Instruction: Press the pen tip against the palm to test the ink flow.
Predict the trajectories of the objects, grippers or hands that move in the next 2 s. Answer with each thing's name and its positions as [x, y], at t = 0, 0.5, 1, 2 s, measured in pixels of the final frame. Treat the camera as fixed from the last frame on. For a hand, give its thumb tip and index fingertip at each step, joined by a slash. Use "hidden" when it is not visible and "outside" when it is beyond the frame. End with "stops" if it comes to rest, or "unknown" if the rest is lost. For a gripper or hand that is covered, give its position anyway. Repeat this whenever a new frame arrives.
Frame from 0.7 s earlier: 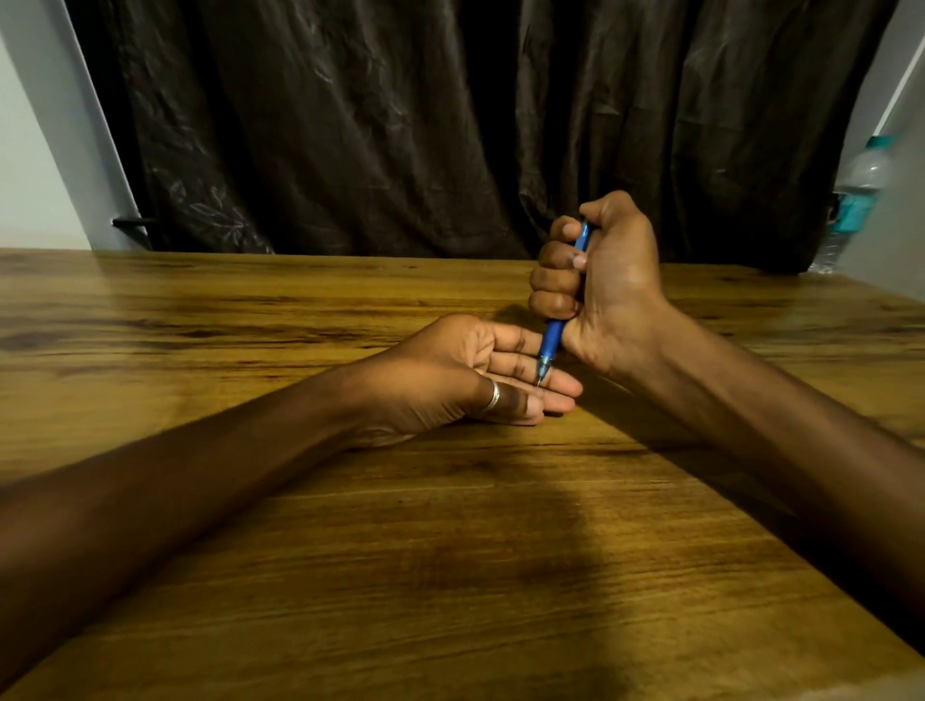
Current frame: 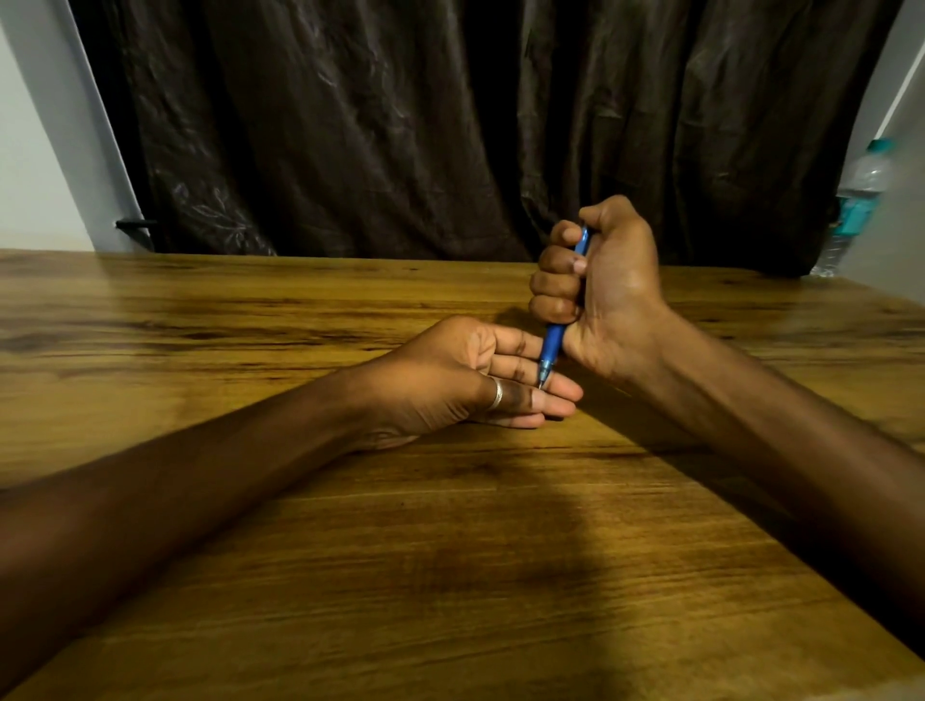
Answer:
blue retractable pen: [565, 306] [548, 296] [516, 274] [498, 369]
teal translucent pen-like stick: hidden hidden [431, 364] [459, 375]
left hand: [539, 403]/[562, 360] [539, 338]/[544, 350] [454, 269]/[447, 297] [461, 355]/[468, 352]
right hand: [580, 217]/[575, 240] [574, 203]/[537, 236] [520, 240]/[505, 248] [479, 346]/[481, 350]

